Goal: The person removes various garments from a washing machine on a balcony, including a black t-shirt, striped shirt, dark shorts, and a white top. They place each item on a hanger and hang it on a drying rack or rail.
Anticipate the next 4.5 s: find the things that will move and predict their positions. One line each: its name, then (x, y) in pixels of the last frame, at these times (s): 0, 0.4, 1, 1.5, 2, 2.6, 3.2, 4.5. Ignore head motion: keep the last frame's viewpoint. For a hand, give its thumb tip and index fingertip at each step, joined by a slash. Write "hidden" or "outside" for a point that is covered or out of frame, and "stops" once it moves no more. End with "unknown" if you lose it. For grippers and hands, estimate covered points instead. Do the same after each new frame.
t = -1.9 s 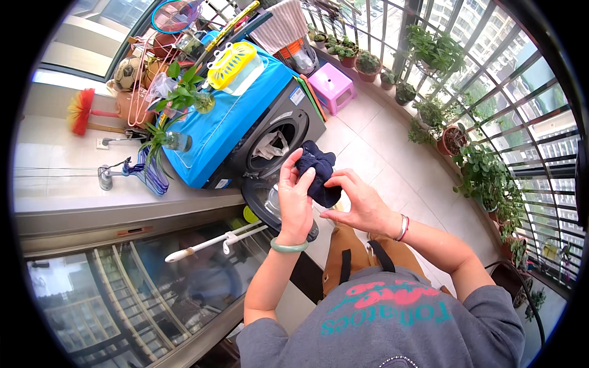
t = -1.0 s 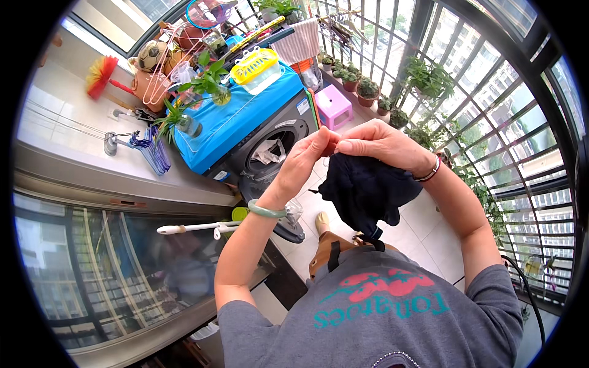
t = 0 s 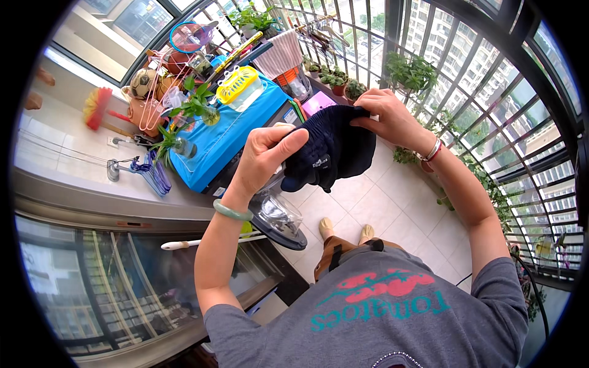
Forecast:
dark navy shorts: (331, 147) (360, 191) (333, 164) (338, 139) (329, 133) (330, 94) (312, 59) (321, 50)
left hand: (304, 135)/(292, 151) (357, 171)/(357, 130) (293, 157)/(284, 151) (295, 139)/(290, 134) (297, 116)/(298, 113) (315, 80)/(306, 78) (336, 50)/(329, 53) (339, 47)/(339, 49)
right hand: (355, 125)/(362, 114) (342, 161)/(342, 150) (391, 149)/(396, 142) (390, 122)/(391, 117) (367, 121)/(369, 114) (354, 91)/(360, 93) (339, 42)/(339, 46) (337, 39)/(340, 38)

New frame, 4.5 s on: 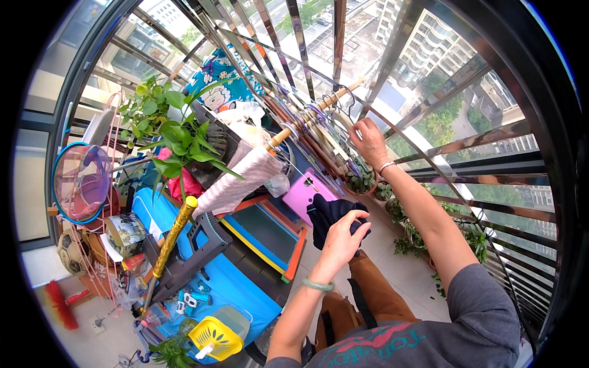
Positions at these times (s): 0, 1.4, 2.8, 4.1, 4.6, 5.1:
dark navy shorts: (331, 216) (329, 214) outside outside outside outside
wide white hanger: (346, 129) (340, 131) outside outside outside outside
left hand: (369, 225)/(366, 216) (363, 229)/(360, 216) outside outside outside outside
right hand: (352, 131)/(357, 129) (349, 133)/(351, 127) outside outside outside outside

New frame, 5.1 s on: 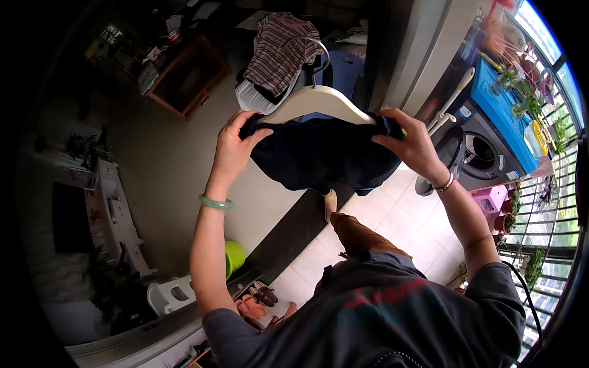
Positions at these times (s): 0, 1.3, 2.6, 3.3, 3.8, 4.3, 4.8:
dark navy shorts: (324, 155) (185, 55) (233, 66) (283, 49) stops
wide white hanger: (318, 99) (143, 8) (224, 17) (297, 6) (304, 8) (300, 0) hidden
left hand: (272, 133)/(261, 120) (125, 47)/(125, 46) (210, 40)/(211, 34) (287, 18)/(290, 17) (292, 15)/(294, 13) (284, 26)/(302, 32) (337, 112)/(351, 129)
right hand: (377, 143)/(380, 118) (252, 76)/(252, 78) (247, 45)/(250, 36) (304, 32)/(311, 32) (317, 28)/(322, 32) (326, 42)/(317, 39) (355, 185)/(359, 158)

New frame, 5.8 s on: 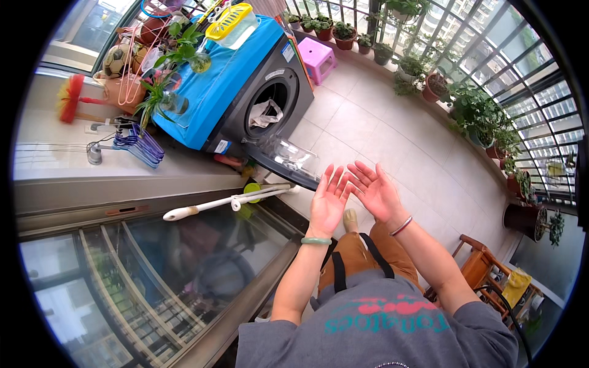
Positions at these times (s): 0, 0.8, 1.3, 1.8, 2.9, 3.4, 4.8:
white bra top: (265, 114) (265, 114) (265, 114) (293, 106) (367, 59) (377, 76) (336, 66)
left hand: (322, 176)/(332, 167) (272, 120)/(275, 119) (237, 129)/(241, 130) (281, 111)/(284, 112) (331, 58)/(310, 57) (315, 68)/(334, 85) (255, 4)/outside
right hand: (380, 163)/(356, 163) (307, 104)/(295, 110) (295, 106)/(284, 112) (302, 99)/(305, 103) (377, 35)/(361, 33) (387, 86)/(352, 64) (398, 79)/(400, 75)

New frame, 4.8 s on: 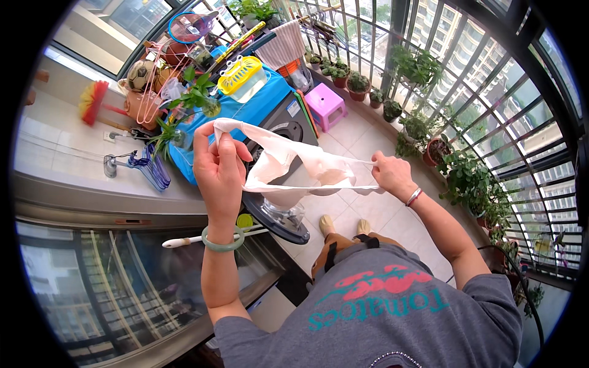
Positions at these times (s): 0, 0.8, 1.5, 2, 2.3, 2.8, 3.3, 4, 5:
white bra top: (304, 168) (343, 128) (442, 119) (475, 107) (517, 78) outside hidden hidden outside
left hand: (225, 136)/(226, 124) (247, 99)/(250, 83) unknown
right hand: (374, 167)/(378, 162) (439, 83)/(429, 77) unknown

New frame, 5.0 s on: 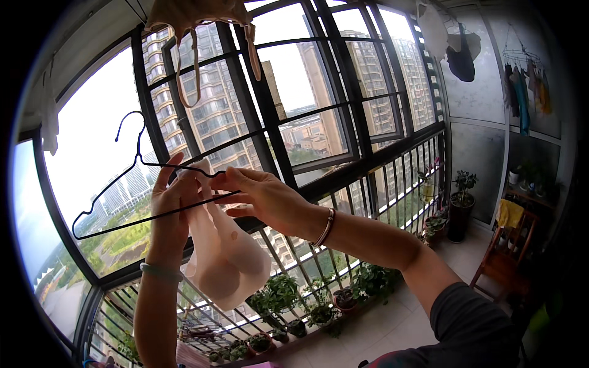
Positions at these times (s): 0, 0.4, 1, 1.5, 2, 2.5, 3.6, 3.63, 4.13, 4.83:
white bra top: (225, 253) (368, 242) (367, 256) (367, 233) (399, 230) (423, 205) (466, 169) (468, 169) (480, 143) (432, 64)
black wire hanger: (145, 189) (247, 207) (347, 178) (383, 163) (389, 165) (407, 149) (438, 100) (438, 98) (452, 69) (423, 14)
left hand: (188, 175)/(183, 156) (309, 179)/(302, 159) (306, 196)/(303, 188) (291, 165)/(286, 155) (352, 158)/(349, 167) (371, 148)/(369, 147) (417, 104)/(416, 106) (418, 102)/(417, 104) (432, 65)/(429, 76) (384, 56)/(374, 61)
right hand: (231, 165)/(211, 182) (343, 168)/(323, 179) (420, 172)/(407, 177) (444, 167)/(433, 170) (452, 157)/(440, 161) (478, 131)/(463, 130) (492, 101)/(484, 93) (492, 100)/(484, 94) (501, 71)/(487, 75) (445, 7)/(441, 15)

